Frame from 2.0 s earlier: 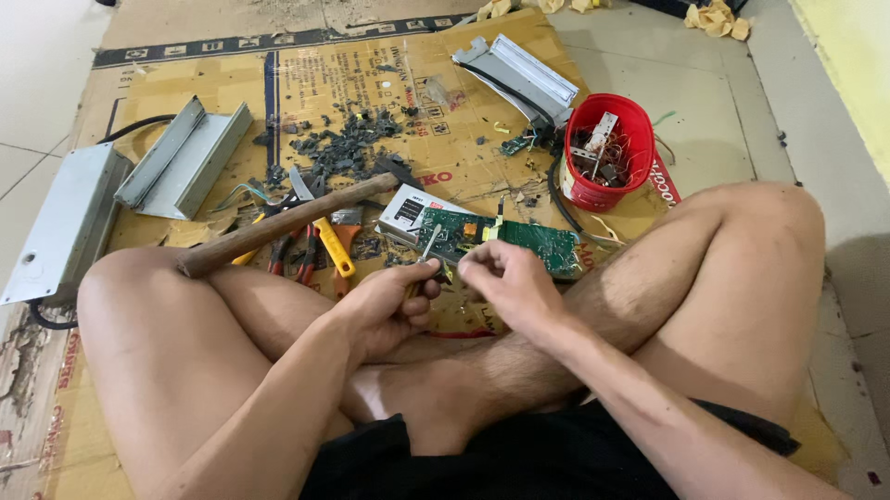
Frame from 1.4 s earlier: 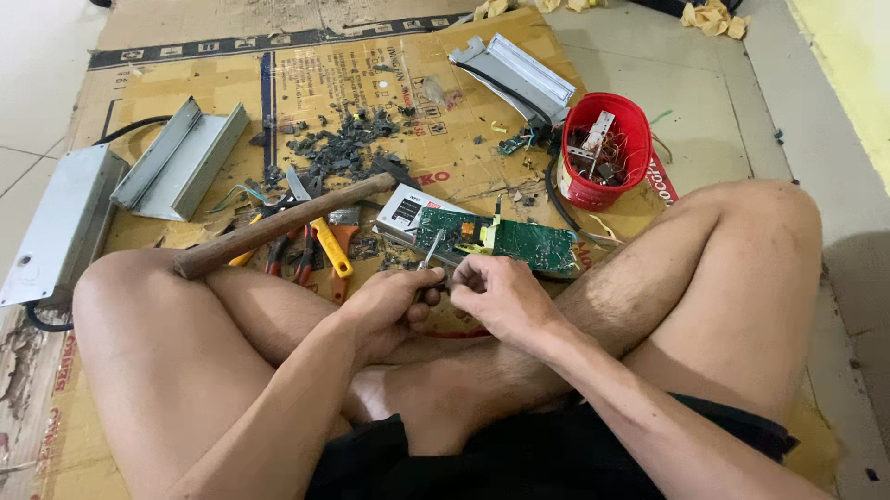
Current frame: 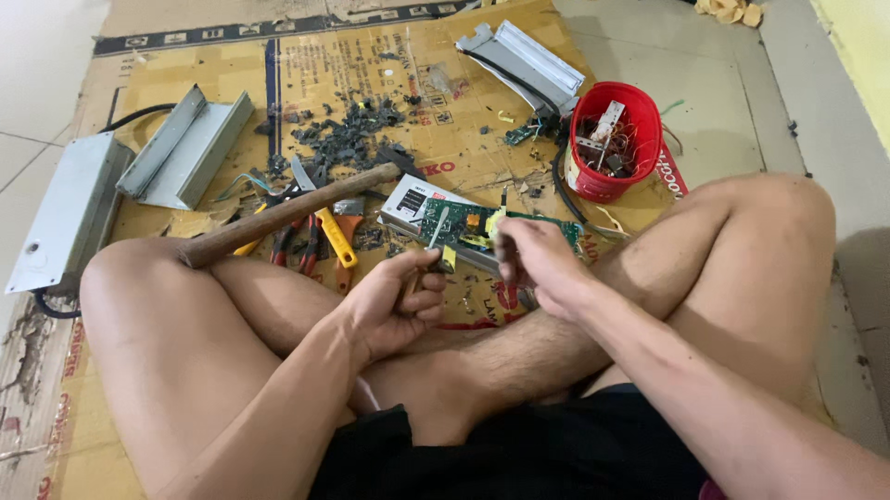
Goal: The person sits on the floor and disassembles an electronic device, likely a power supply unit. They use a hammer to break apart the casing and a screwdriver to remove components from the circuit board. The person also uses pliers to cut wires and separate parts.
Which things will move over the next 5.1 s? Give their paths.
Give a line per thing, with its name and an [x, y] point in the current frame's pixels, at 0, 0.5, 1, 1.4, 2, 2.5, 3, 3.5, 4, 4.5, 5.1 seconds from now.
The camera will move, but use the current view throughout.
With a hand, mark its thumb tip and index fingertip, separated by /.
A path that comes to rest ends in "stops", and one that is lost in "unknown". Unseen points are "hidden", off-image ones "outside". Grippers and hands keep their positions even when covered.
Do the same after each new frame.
small yellow-taped component: [446, 257] [457, 267] [460, 270] [463, 272] [461, 260] [613, 102] hidden hidden hidden hidden hidden
green circuit board: [494, 231] [494, 231] [494, 231] [494, 231] [494, 231] [494, 231] [493, 222] [492, 224] [494, 217] [502, 206] [493, 198]
left hand: [439, 248]/[440, 264] [450, 258]/[448, 269] [453, 260]/[446, 268] [456, 264]/[450, 269] [449, 263]/[449, 264] [450, 264]/[448, 271] [444, 261]/[445, 266] [441, 255]/[438, 253] [444, 227]/[444, 244] [454, 194]/[454, 210] [458, 186]/[450, 192]
right hand: [500, 225]/[493, 238] [467, 262]/[462, 256] [469, 262]/[468, 261] [464, 261]/[476, 271] [468, 258]/[467, 247] [620, 112]/[612, 108] [475, 242]/[496, 207] [470, 241]/[500, 218] [489, 228]/[499, 227] [480, 234]/[491, 189] [474, 228]/[489, 185]

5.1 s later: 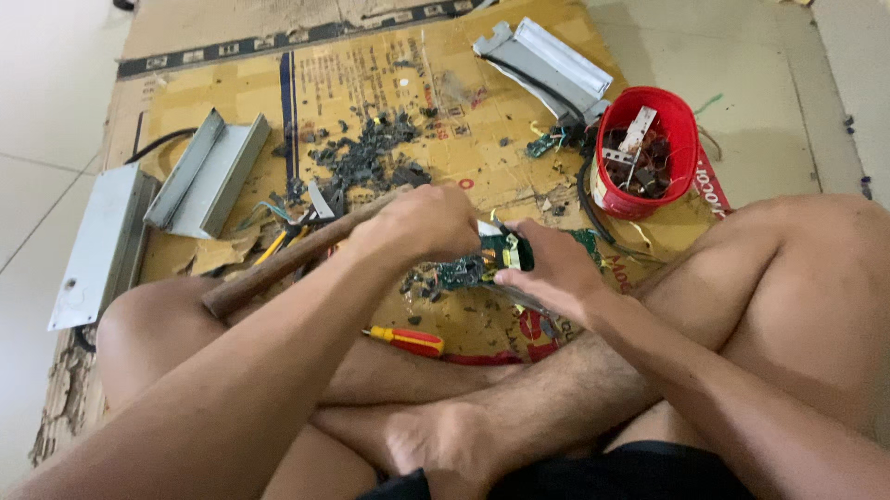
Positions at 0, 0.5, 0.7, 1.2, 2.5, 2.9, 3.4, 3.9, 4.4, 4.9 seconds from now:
green circuit board: [512, 256] [525, 255] [514, 267] [508, 267] [510, 284] [505, 285] [500, 272] [497, 258] [474, 243] [469, 247]
wooden-handled hammer: [313, 246] [313, 246] [313, 246] [342, 240] [421, 221] [393, 218] [362, 215] [323, 289] stops
left hand: [475, 232]/[467, 234] [509, 212]/[520, 229] [514, 271]/[503, 241] [401, 240]/[383, 239] [432, 239]/[417, 269] [410, 239]/[401, 262] [389, 239]/[361, 243] [528, 193]/[520, 201] [527, 245]/[494, 248] [476, 288]/[445, 288]
right hand: [493, 271]/[509, 223] [492, 272]/[501, 244] [490, 249]/[505, 273] [480, 258]/[504, 265] [482, 260]/[518, 277] [479, 266]/[512, 275] [505, 298]/[520, 251] [472, 273]/[496, 232] [505, 270]/[497, 240] [482, 278]/[489, 236]

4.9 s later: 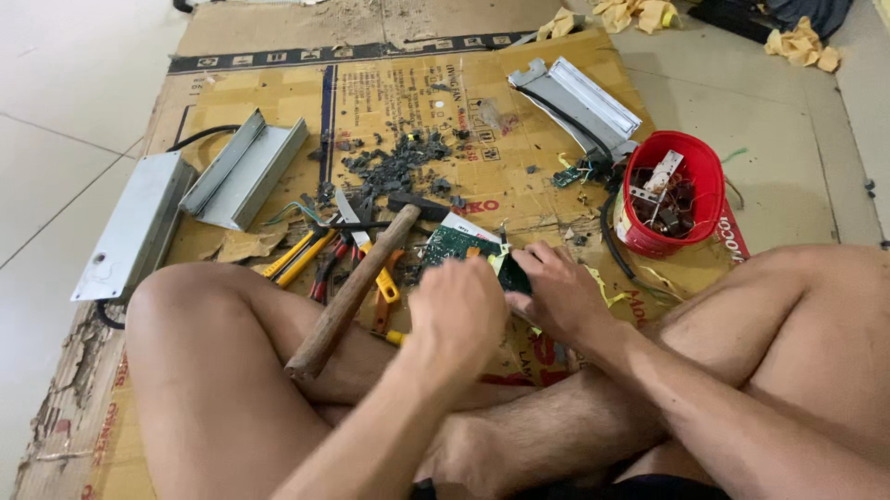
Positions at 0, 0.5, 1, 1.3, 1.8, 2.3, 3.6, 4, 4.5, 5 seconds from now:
green circuit board: [498, 264] [497, 263] [514, 276] [497, 266] [512, 276] [540, 287] [541, 292] [541, 285] [537, 289] [541, 301]
left hand: [501, 305]/[469, 302] [436, 242]/[440, 246] [475, 243]/[473, 240] [450, 246]/[460, 247] [467, 281]/[475, 277] [474, 321]/[485, 314] [477, 315]/[465, 314] [472, 298]/[476, 305] [498, 289]/[494, 282] [509, 296]/[496, 302]
right hand: [505, 297]/[515, 257] [502, 297]/[512, 259] [501, 299]/[518, 262] [501, 294]/[512, 253] [528, 312]/[518, 265] [525, 310]/[523, 256] [531, 321]/[527, 310] [530, 307]/[529, 261] [529, 314]/[516, 249] [520, 317]/[526, 281]

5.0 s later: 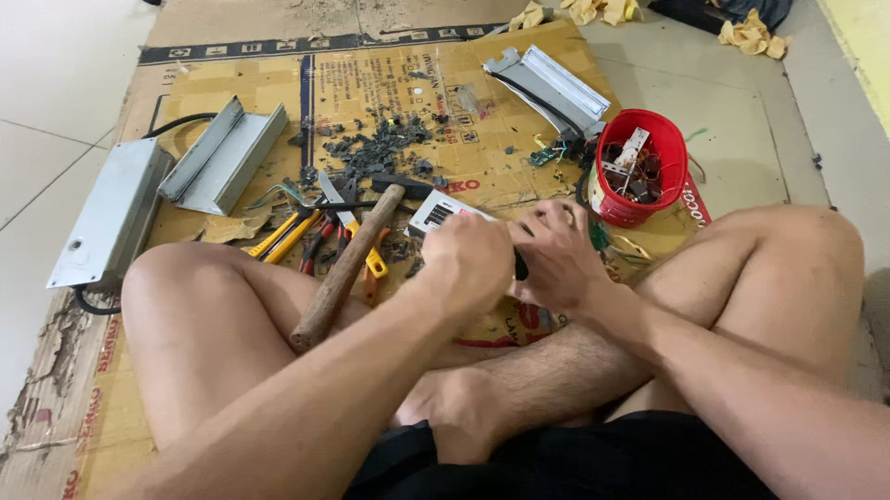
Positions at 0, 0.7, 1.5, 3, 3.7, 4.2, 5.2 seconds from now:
green circuit board: [524, 258] [520, 251] [520, 248] [523, 234] [524, 234] [527, 232] [527, 242]
left hand: [495, 255]/[482, 263] [469, 265]/[476, 266] [464, 263]/[465, 253] [473, 193]/[461, 199] [471, 227]/[470, 237] [473, 223]/[464, 230] [476, 252]/[475, 248]
right hand: [505, 275]/[510, 240] [508, 288]/[517, 251] [497, 281]/[497, 225] [498, 249]/[524, 215] [500, 255]/[531, 228] [506, 255]/[538, 227] [509, 261]/[508, 237]

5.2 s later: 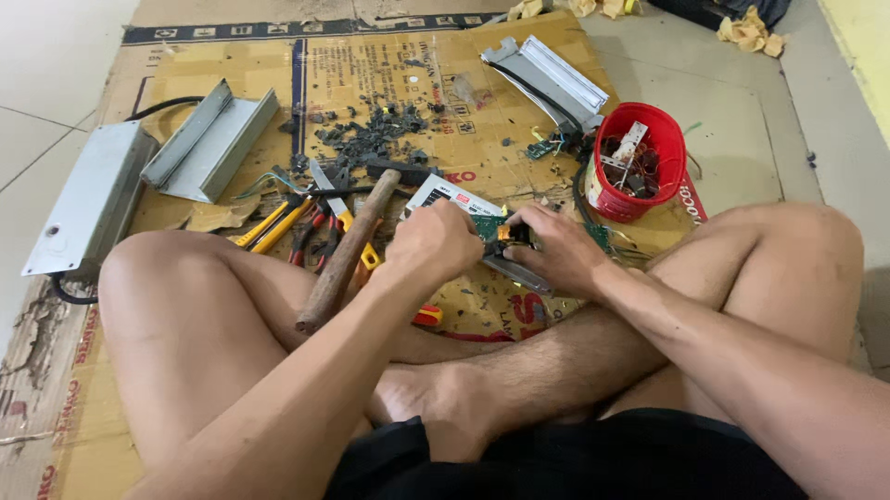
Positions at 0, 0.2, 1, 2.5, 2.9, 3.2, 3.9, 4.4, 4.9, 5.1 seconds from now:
left hand: [473, 244]/[472, 240] [476, 244]/[473, 246] [466, 266]/[469, 261] [481, 250]/[472, 255] [471, 255]/[482, 260] [483, 254]/[480, 258] [489, 256]/[485, 259] [483, 273]/[487, 274] [486, 260]/[481, 268] [486, 273]/[486, 275]
right hand: [506, 255]/[506, 229] [505, 257]/[508, 230] [499, 253]/[509, 227] [501, 264]/[504, 231] [500, 267]/[507, 232] [506, 263]/[509, 234] [514, 264]/[519, 241] [508, 256]/[516, 231] [509, 266]/[520, 215] [501, 265]/[520, 214]

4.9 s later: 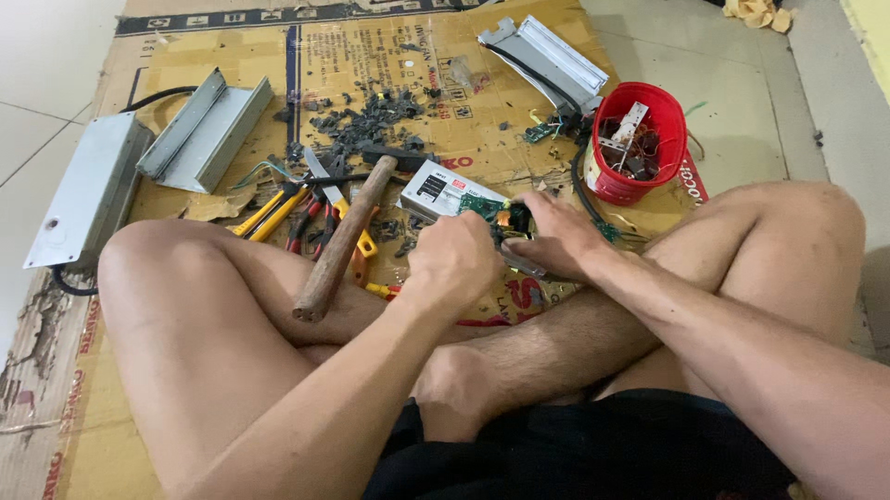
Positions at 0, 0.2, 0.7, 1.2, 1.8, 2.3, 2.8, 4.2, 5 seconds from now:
amber-handled flat screwdriver: hidden hidden hidden [485, 258] [490, 252] [493, 246] hidden [484, 239] hidden
left hand: [479, 243]/[475, 251] [479, 255]/[480, 258] [479, 246]/[486, 249] [478, 273]/[487, 278] [479, 247]/[488, 249] [494, 254]/[502, 254] [500, 234]/[489, 244] [502, 241]/[474, 266] [492, 235]/[480, 245]
right hand: [503, 249]/[514, 197] [495, 248]/[515, 197] [492, 248]/[519, 190] [502, 224]/[515, 195] [500, 244]/[511, 193] [507, 242]/[518, 203] [507, 233]/[519, 198] [504, 242]/[522, 204] [501, 233]/[522, 202]

